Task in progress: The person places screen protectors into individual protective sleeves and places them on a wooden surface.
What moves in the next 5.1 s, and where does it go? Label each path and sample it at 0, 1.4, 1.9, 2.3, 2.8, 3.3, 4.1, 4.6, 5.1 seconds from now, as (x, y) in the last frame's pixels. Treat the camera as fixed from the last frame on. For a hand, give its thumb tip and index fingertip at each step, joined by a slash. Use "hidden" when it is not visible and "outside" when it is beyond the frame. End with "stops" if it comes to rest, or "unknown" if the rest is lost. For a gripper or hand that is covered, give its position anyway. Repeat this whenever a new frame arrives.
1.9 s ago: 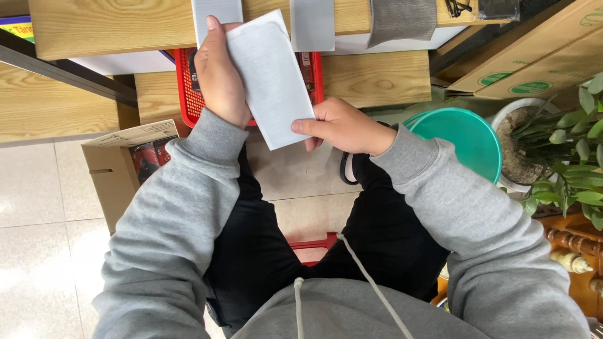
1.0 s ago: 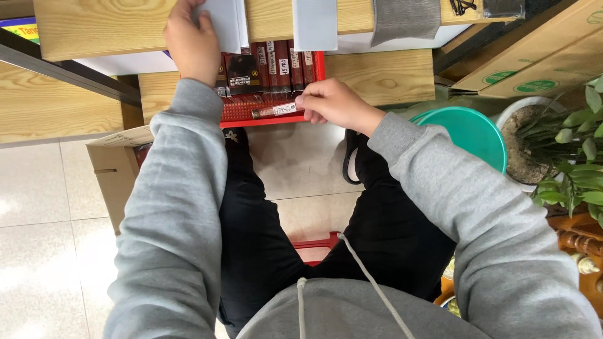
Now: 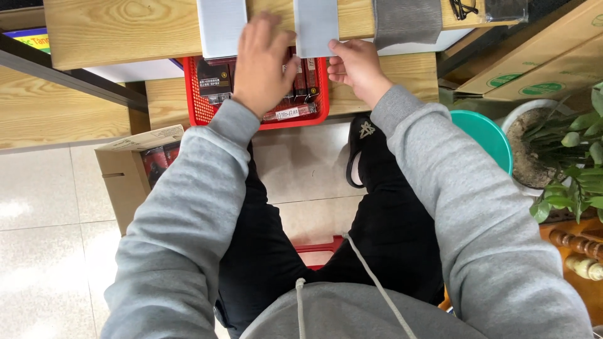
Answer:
white protective sleeve: (317, 24) (308, 112) (301, 108) (314, 144) (340, 186) (335, 174) (298, 134) (293, 134) (269, 120)
black screen protector with winged logo: hidden hidden (306, 45) (325, 68) (378, 92) (384, 89) (307, 129) (303, 129) (279, 114)
left hand: (294, 57)/(290, 38) (279, 97)/(338, 83) (277, 97)/(335, 96) (307, 127)/(353, 102) (340, 172)/(385, 166) (318, 122)/(384, 143) (267, 95)/(336, 95) (263, 94)/(317, 77) (232, 83)/(301, 77)
right hand: (329, 42)/(333, 50) (300, 156)/(305, 169) (293, 146)/(298, 128) (381, 83)/(325, 52) (446, 35)/(372, 17) (458, 13)/(389, 12) (341, 111)/(330, 50) (320, 166)/(289, 108) (304, 210)/(264, 163)

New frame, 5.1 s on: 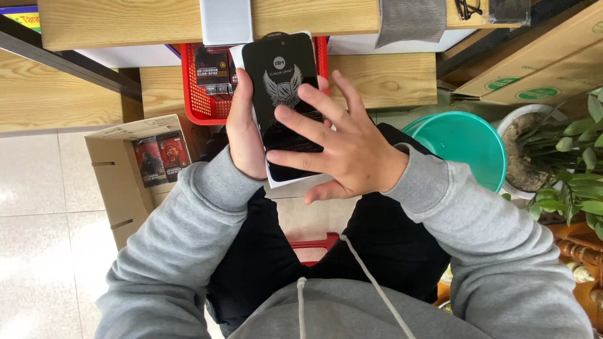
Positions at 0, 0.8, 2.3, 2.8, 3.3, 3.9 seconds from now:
white protective sleeve: (279, 111) (284, 113) (287, 119) (302, 132) (302, 131) (281, 115)
black screen protector with winged logo: (285, 106) (290, 110) (292, 116) (307, 130) (309, 129) (285, 110)
left hand: (238, 71)/(309, 68) (244, 70)/(311, 76) (246, 75)/(309, 74) (272, 87)/(316, 75) (280, 88)/(326, 85) (238, 72)/(310, 68)
right hand: (308, 206)/(268, 156) (312, 205)/(268, 162) (302, 206)/(260, 160) (326, 155)/(293, 95) (338, 140)/(318, 69) (296, 216)/(257, 173)

